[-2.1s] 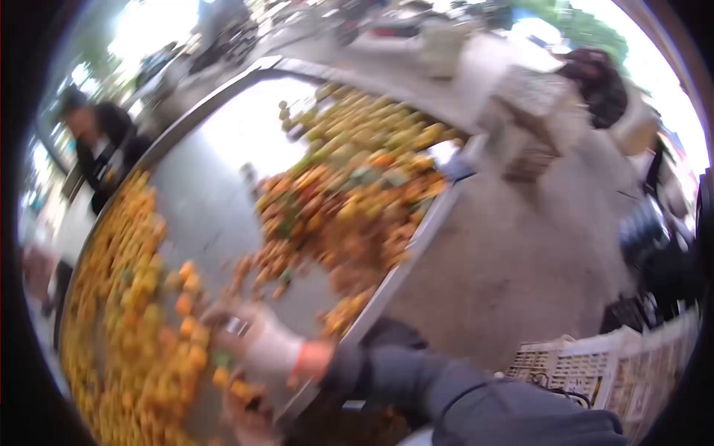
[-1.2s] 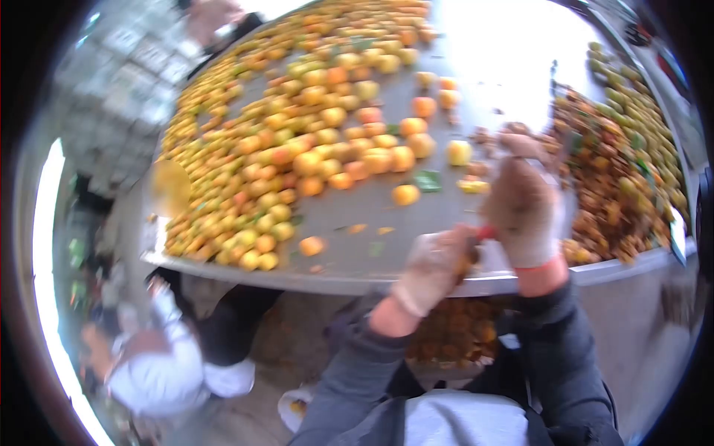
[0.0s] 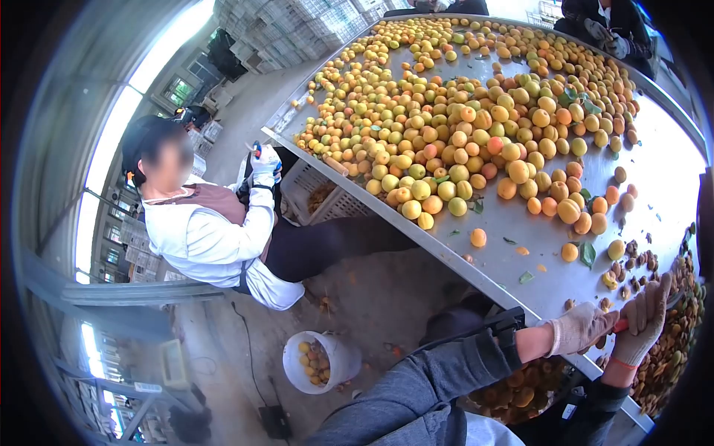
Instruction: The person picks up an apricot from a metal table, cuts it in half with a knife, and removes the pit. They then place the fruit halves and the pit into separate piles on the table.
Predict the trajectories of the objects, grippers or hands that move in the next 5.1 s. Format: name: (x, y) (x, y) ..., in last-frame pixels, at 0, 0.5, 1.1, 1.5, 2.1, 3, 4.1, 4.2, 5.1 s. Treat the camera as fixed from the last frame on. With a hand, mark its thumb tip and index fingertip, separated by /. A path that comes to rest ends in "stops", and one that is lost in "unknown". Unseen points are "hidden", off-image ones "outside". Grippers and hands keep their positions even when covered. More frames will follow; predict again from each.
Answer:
curved knife with red pitting tip: (649, 309) (660, 312) (589, 301) (615, 302) (650, 309) (606, 326) (675, 333) (671, 327) (648, 312)
cut orange apricot: hidden (595, 294) (590, 284) (587, 278) (574, 258) (599, 299) hidden hidden hidden
small orange apricot: (477, 237) (477, 237) (477, 237) (477, 237) (477, 237) (477, 237) (477, 237) (488, 240) (606, 274)
left hand: (608, 305)/(605, 327) (604, 270)/(607, 291) (592, 279)/(597, 282) (591, 264)/(598, 268) (584, 261)/(581, 247) (586, 277)/(594, 282) (535, 280)/(535, 261) (506, 251)/(506, 232) (602, 272)/(605, 255)
right hand: (663, 290)/(664, 272) (647, 297)/(650, 281) (584, 308)/(597, 291) (611, 298)/(619, 289) (645, 302)/(651, 290) (603, 337)/(612, 326) (692, 304)/(690, 301) (685, 303)/(682, 301) (642, 307)/(643, 294)

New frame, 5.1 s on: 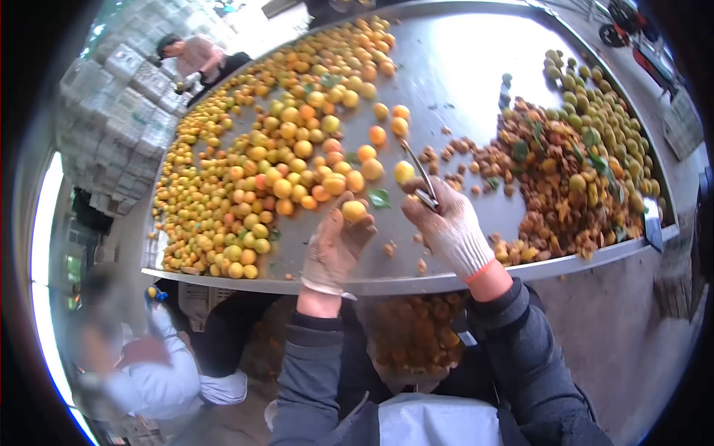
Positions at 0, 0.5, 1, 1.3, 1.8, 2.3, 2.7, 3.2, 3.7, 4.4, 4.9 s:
curved knife with red pitting tip: (430, 197) (480, 170) (487, 174) (450, 196) (416, 216) (490, 171) (499, 172) (504, 171) (425, 205) (396, 220) (388, 233)
small orange apricot: (354, 211) (327, 238) (285, 266) stops
yellow-green apricot: (404, 172) (404, 172) (406, 180) (379, 192) (358, 203) (343, 170) (402, 137) (467, 105) (515, 86) stops
yellow-orange apricot: (371, 169) (371, 169) (371, 169) (371, 169) (371, 169) (371, 169) (371, 169) (369, 179) (366, 193) (358, 206) (351, 203)
left hand: (344, 214)/(352, 197) (331, 224)/(326, 213) (414, 178)/(404, 171) (377, 193)/(384, 173) (342, 204)/(352, 181) (374, 159)/(373, 146) (363, 110)/(366, 110) (376, 171)/(362, 146) (356, 198)/(354, 174) (356, 212)/(357, 183) (345, 213)/(351, 185)
right hand: (410, 202)/(408, 190) (449, 169)/(445, 162) (464, 169)/(463, 163) (431, 202)/(431, 192) (400, 222)/(397, 211) (465, 164)/(461, 157) (488, 164)/(476, 155) (481, 160)/(469, 153) (403, 211)/(397, 205) (374, 228)/(379, 211) (382, 239)/(371, 224)

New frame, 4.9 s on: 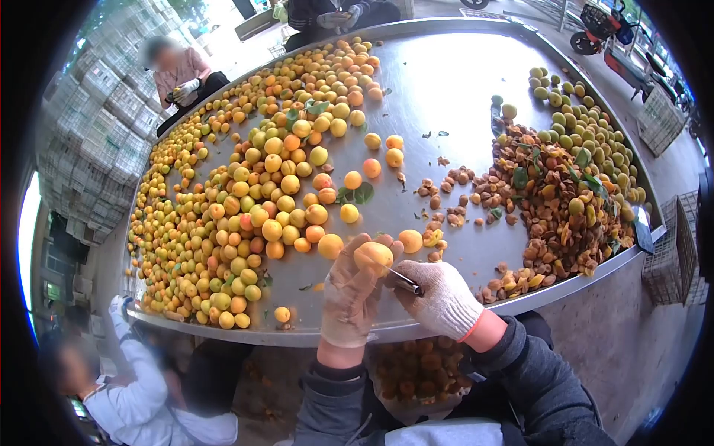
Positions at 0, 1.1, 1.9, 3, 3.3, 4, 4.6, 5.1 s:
curved knife with red pitting tip: (407, 283) (400, 276) (398, 281) (408, 277) (403, 280) (387, 284) (382, 272) (416, 276)
yellow-orange apricot: (373, 259) (381, 268) (368, 268) (387, 264) (386, 263) (376, 267) (385, 265) (347, 255)
left hand: (369, 272)/(368, 236) (402, 277)/(371, 248) (375, 277)/(357, 242) (395, 289)/(375, 240) (404, 278)/(379, 240) (394, 272)/(358, 225) (411, 275)/(336, 220) (366, 269)/(322, 221)
right hand: (401, 290)/(388, 274) (389, 291)/(381, 280) (397, 289)/(385, 272) (393, 282)/(381, 268) (395, 281)/(389, 264) (395, 289)/(390, 280) (384, 292)/(383, 291) (407, 284)/(402, 272)

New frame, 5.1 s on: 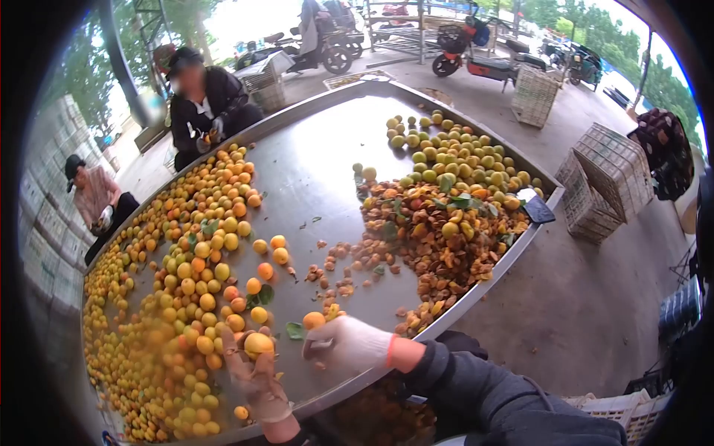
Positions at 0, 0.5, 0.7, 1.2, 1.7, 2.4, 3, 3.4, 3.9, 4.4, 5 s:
curved knife with red pitting tip: (318, 346) (314, 316) (304, 326) (310, 338) (322, 312) (357, 283) (352, 279) (309, 338) (360, 272) (354, 278) (311, 347)
yellow-orange apricot: (259, 346) (296, 338) (294, 342) (290, 350) (287, 357) (314, 350) (314, 347) (297, 358) (348, 413) hidden hidden
orange apricot: (314, 321) (314, 321) (314, 321) (314, 321) (314, 321) (314, 321) (314, 321) (314, 321) (314, 321) (304, 321) (262, 343)
left hand: (275, 352)/(233, 325) (314, 345)/(273, 321) (302, 351)/(275, 331) (294, 350)/(266, 327) (249, 347)/(269, 334) (308, 353)/(313, 341) (319, 348)/(309, 334) (265, 345)/(299, 342) (333, 385)/(330, 360) (313, 328)/(301, 314) (255, 354)/(253, 323)
right hand: (313, 354)/(307, 346) (297, 343)/(299, 328) (286, 347)/(290, 337) (294, 359)/(295, 342) (308, 338)/(300, 331) (330, 278)/(326, 265) (332, 271)/(328, 262) (299, 345)/(296, 333) (336, 279)/(332, 274) (332, 289)/(327, 283) (303, 360)/(294, 355)

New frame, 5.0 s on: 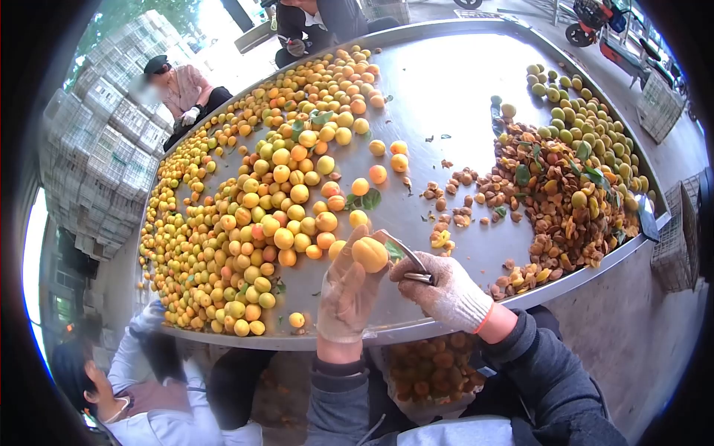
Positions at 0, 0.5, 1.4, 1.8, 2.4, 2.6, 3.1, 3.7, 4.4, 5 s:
curved knife with red pitting tip: (419, 273) (415, 276) (404, 283) (427, 257) (451, 239) (496, 223) (482, 218) (426, 247) (447, 228) (480, 216)
orange apricot: (369, 254) (386, 259) (391, 270) (399, 266) (383, 273) (399, 279) (423, 288) (381, 262) (366, 286) (430, 347)
left hand: (358, 266)/(363, 227) (387, 272)/(377, 232) (408, 285)/(386, 245) (409, 276)/(386, 239) (358, 258)/(382, 243) (379, 261)/(402, 252) (411, 265)/(426, 262) (382, 261)/(377, 242) (388, 277)/(385, 275) (434, 338)/(421, 316)
right hand: (405, 286)/(396, 277) (405, 287)/(394, 275) (393, 299)/(385, 299) (408, 269)/(407, 247) (431, 241)/(425, 232) (467, 210)/(462, 195) (453, 211)/(444, 197) (410, 253)/(404, 236) (419, 237)/(418, 235) (455, 222)/(454, 215)

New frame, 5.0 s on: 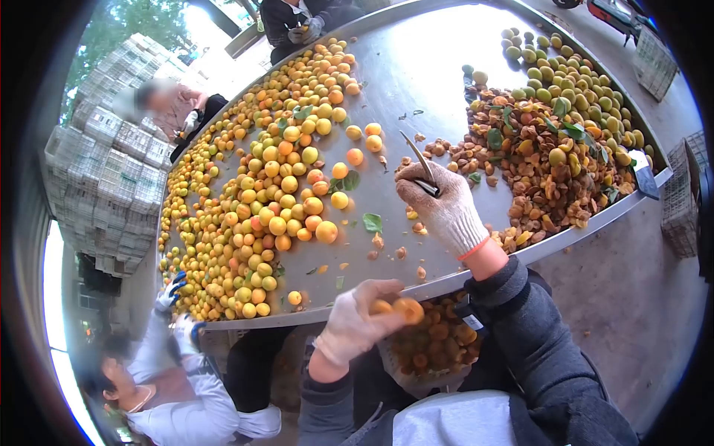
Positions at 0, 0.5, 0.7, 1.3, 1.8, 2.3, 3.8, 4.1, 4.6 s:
curved knife with red pitting tip: (427, 182) (417, 194) (401, 207) (371, 233) (378, 240) (372, 248) (373, 250) (374, 254) (369, 250)
large yellow-orange apricot: (326, 232) (328, 230) (326, 224) (341, 234) (332, 234) (339, 232) (349, 242) (354, 245) (348, 244)
left hand: (396, 302)/(386, 282) (337, 229)/(324, 223) (329, 239)/(320, 211) (324, 244)/(328, 211) (332, 245)/(327, 215) (345, 244)/(331, 216) (372, 248)/(342, 226) (373, 256)/(346, 229) (364, 252)/(339, 227)
right hand: (402, 189)/(401, 184) (395, 199)/(393, 193) (385, 215)/(379, 205) (353, 245)/(350, 232) (370, 247)/(362, 241) (373, 253)/(363, 245) (368, 265)/(366, 258) (370, 268)/(367, 261) (365, 266)/(359, 258)

